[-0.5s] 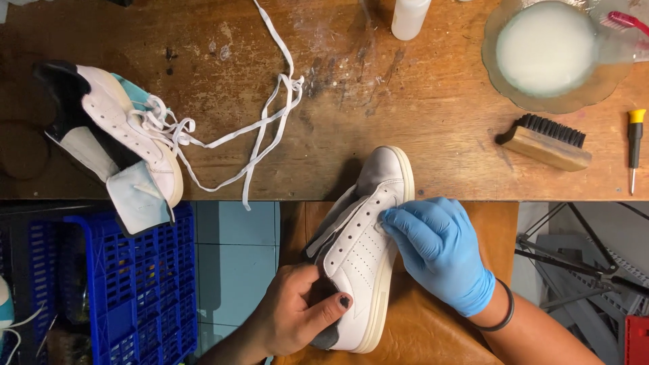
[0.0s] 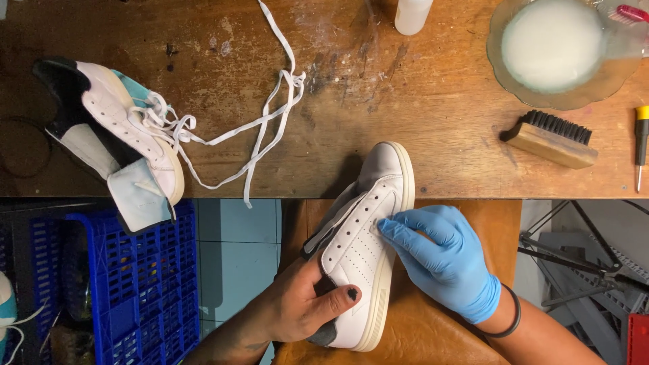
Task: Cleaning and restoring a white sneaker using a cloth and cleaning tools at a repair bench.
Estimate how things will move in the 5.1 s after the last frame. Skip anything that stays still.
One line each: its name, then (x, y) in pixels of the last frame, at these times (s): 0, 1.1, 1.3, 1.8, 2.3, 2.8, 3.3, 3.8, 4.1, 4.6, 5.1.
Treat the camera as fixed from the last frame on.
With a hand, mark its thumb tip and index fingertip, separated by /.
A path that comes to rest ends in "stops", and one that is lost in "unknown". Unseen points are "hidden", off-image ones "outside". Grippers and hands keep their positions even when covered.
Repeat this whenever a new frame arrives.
small cleaning cloth wad: (379, 223) (378, 211) (380, 214) (383, 221) (378, 234) (373, 246) (369, 257) (366, 272) (367, 260) (362, 262) (373, 228)
left hand: (354, 291)/(365, 242) (357, 293)/(371, 274) (356, 292)/(373, 270) (348, 283)/(360, 285) (344, 276)/(346, 285) (347, 274)/(346, 289) (348, 275)/(363, 274) (347, 280)/(359, 272) (344, 273)/(355, 267) (334, 268)/(352, 260) (333, 267)/(353, 252)
right hand: (394, 232)/(387, 219) (372, 244)/(370, 230) (372, 255)/(368, 240) (378, 253)/(375, 242) (368, 257)/(362, 242) (382, 272)/(369, 259) (391, 279)/(368, 274) (398, 286)/(367, 281) (400, 268)/(372, 261) (395, 261)/(366, 261) (395, 237)/(376, 230)

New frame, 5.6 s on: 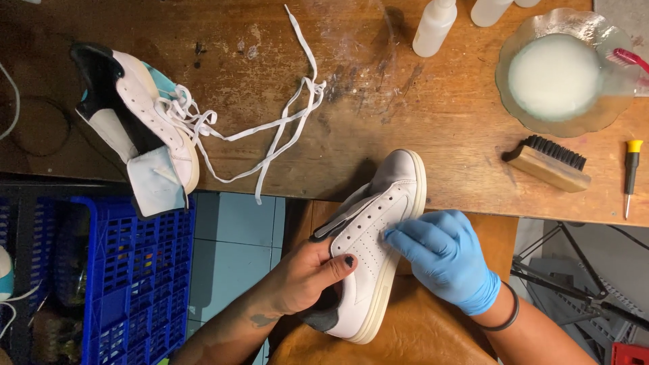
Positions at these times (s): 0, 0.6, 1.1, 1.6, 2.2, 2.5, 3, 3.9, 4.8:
small cleaning cloth wad: (386, 231) (387, 232) (368, 271) (362, 289) (363, 285) (390, 230) (370, 252) (364, 269) (365, 261)
left hand: (353, 259)/(362, 266) (358, 260)/(366, 264) (359, 258)/(379, 235) (362, 258)/(384, 247) (363, 256)/(376, 260) (361, 261)/(369, 266) (359, 257)/(368, 270) (358, 256)/(365, 271) (355, 248)/(382, 225)
right hand: (395, 256)/(379, 249) (400, 258)/(382, 252) (395, 268)/(376, 261) (390, 283)/(373, 276) (390, 276)/(372, 274) (412, 231)/(392, 233) (400, 263)/(374, 264) (395, 260)/(374, 257) (399, 255)/(376, 251)

